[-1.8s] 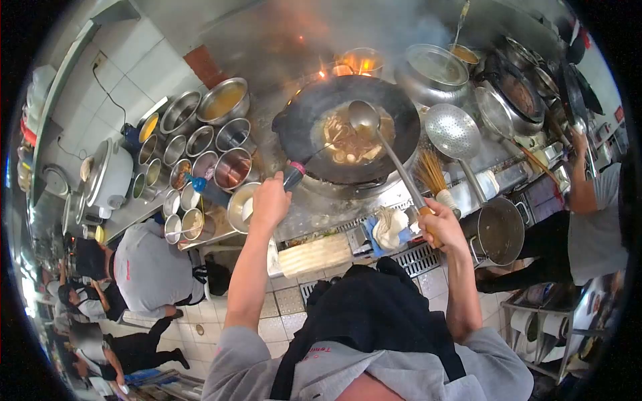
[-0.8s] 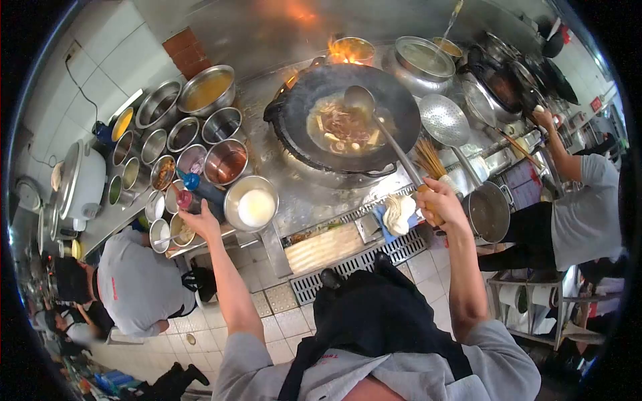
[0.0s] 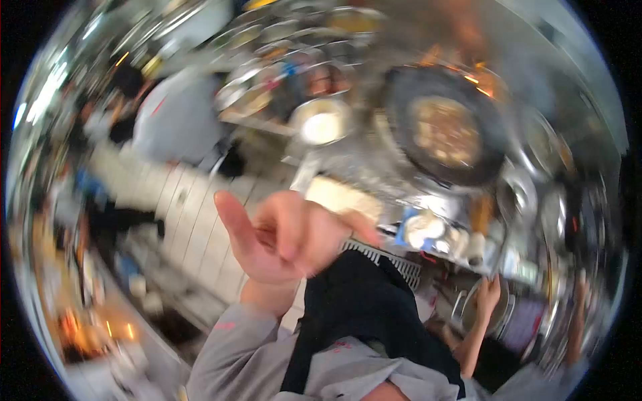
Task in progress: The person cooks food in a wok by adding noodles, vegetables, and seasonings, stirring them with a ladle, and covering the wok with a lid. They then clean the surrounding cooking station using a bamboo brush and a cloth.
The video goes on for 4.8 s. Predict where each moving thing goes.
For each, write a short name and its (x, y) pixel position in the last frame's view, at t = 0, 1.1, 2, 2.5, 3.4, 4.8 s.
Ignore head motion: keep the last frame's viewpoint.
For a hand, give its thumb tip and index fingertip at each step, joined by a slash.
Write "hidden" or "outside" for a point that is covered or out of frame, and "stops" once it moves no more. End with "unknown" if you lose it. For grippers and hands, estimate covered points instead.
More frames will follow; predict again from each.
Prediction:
flat slab of white noodles: hidden outside outside outside outside (406, 143)
left hand: (223, 191)/(284, 254) outside outside outside outside (375, 122)/(369, 114)
right hand: (485, 279)/(493, 272) (382, 303)/(383, 308) (363, 331)/(369, 334) (344, 338)/(351, 343) (370, 344)/(375, 351) (466, 315)/(454, 311)

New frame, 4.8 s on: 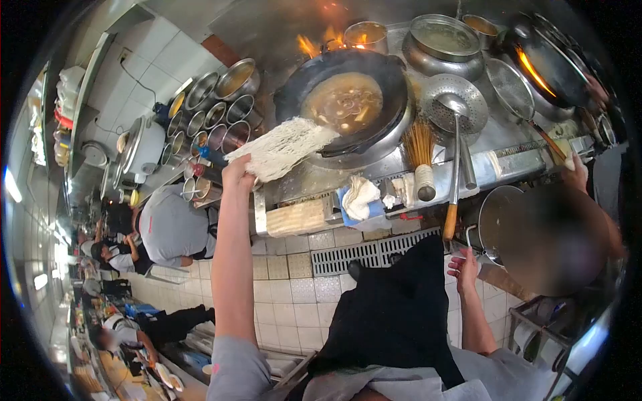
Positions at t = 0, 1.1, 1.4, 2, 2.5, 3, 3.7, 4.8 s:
flat slab of white noodles: (284, 147) (322, 124) (339, 119) (321, 111) (337, 131) (340, 128) stops
left hand: (249, 153)/(246, 150) (284, 139)/(279, 129) (305, 133)/(313, 116) (280, 129)/(287, 119) (302, 149)/(313, 137) (306, 147)/(318, 137) (308, 143)/(317, 134) (312, 146)/(320, 137)
right hand: (470, 247)/(460, 250) (423, 247)/(420, 249) (408, 233)/(411, 222) (409, 227)/(409, 223) (414, 229)/(418, 218) stops

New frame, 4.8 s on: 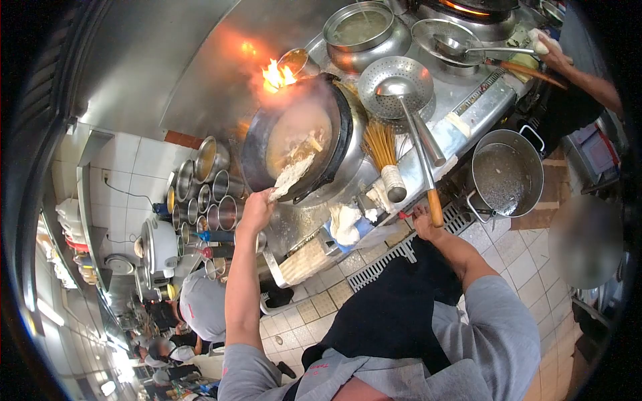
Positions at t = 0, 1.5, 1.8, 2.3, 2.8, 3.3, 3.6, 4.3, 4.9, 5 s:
flat slab of white noodles: (292, 175) (296, 173) (297, 171) (300, 165) (301, 159) stops
left hand: (275, 203)/(279, 191) (281, 200)/(285, 188) (282, 198)/(289, 184) (287, 190)/(294, 177) (290, 185)/(296, 172) (291, 183)/(297, 169) stops

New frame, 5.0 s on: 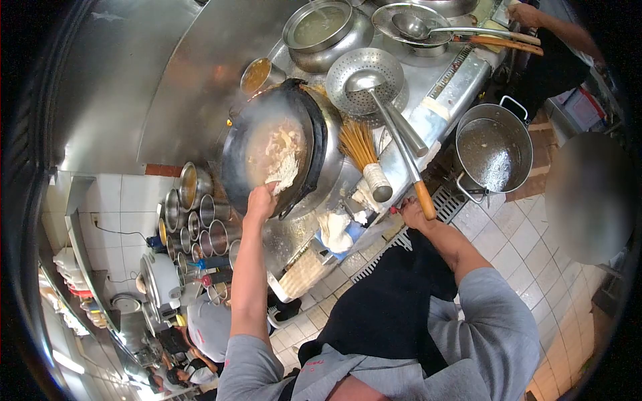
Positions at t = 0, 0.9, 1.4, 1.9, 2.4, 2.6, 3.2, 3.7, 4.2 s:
steel ladle with wooden handle: (396, 135) (396, 135) (396, 135) (400, 135) (388, 125) (352, 125) (295, 117) (282, 126) (283, 119)
left hand: (276, 197)/(280, 183) (277, 197)/(281, 182) (277, 196)/(280, 182) (278, 191)/(280, 174) (246, 207)/(234, 196) (265, 264)/(254, 257) (402, 344)/(395, 343) (402, 346)/(398, 342) (385, 342)/(379, 340)
right hand: (405, 214)/(405, 205) (407, 214)/(406, 204) (406, 216)/(405, 205) (435, 190)/(422, 202) (423, 211)/(422, 201) (391, 185)/(381, 165) (311, 137)/(305, 128) (303, 137)/(291, 126) (294, 153)/(298, 150)

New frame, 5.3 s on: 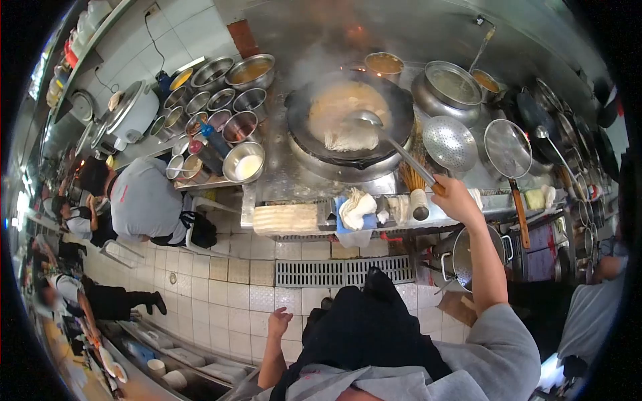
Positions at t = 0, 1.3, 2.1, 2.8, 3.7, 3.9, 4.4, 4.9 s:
steel ladle with wooden handle: (404, 154) (398, 135) (370, 143) (386, 163) (378, 137) (374, 141) (382, 149) (447, 165)
left hand: (291, 315)/(285, 309) (298, 349)/(295, 344) (298, 343)/(295, 337) (297, 328)/(291, 322) (297, 325)/(292, 317) (298, 330)/(295, 323) (300, 327)/(296, 320) (358, 228)/(354, 209)
right hand: (436, 195)/(434, 181) (407, 172)/(406, 170) (394, 177)/(392, 161) (406, 214)/(407, 195) (400, 178)/(401, 167) (394, 182)/(394, 169) (398, 190)/(399, 189) (441, 213)/(442, 212)

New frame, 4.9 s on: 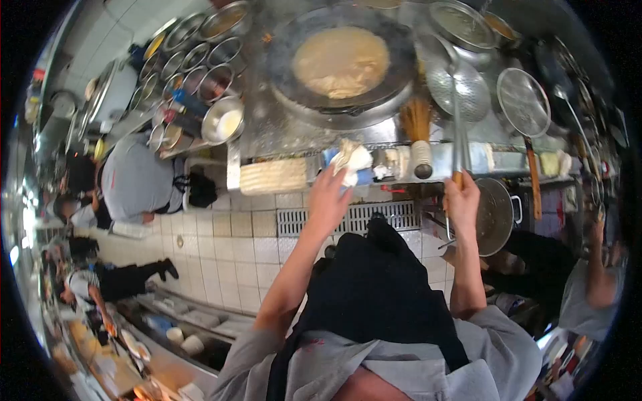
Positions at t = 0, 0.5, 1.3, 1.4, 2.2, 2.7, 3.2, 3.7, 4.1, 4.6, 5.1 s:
steel ladle with wooden handle: (456, 115) (454, 138) (453, 144) (454, 144) (354, 109) (367, 151) (438, 153) (453, 152) stops
crumpled white cloth: (352, 160) (318, 152) (278, 168) stops
blue cloth: (338, 168) (338, 168) (338, 168) (347, 165) (372, 163) (375, 132) (346, 157) (354, 165) stops
small white tissue wad: (380, 171) (380, 171) (380, 171) (380, 171) (380, 171) (380, 171) (380, 171) (380, 171) (380, 171) (380, 174) (381, 194)
left hand: (349, 190)/(344, 168) (320, 163)/(313, 141) (352, 181)/(356, 162) (352, 179)/(354, 161) (351, 109)/(374, 145) (347, 82)/(380, 111) (337, 142)/(341, 138) (361, 184)/(364, 160) (359, 183)/(362, 160) (358, 185)/(360, 162) (376, 198)/(381, 183)
right hand: (447, 178)/(449, 176) (438, 196)/(447, 187) (438, 200)/(437, 203) (439, 201)/(441, 204) (390, 256)/(388, 260) (375, 269)/(383, 265) (407, 234)/(414, 236) (433, 206)/(436, 208) (382, 187)/(385, 177) (385, 185)/(387, 183) (397, 199)/(393, 197)

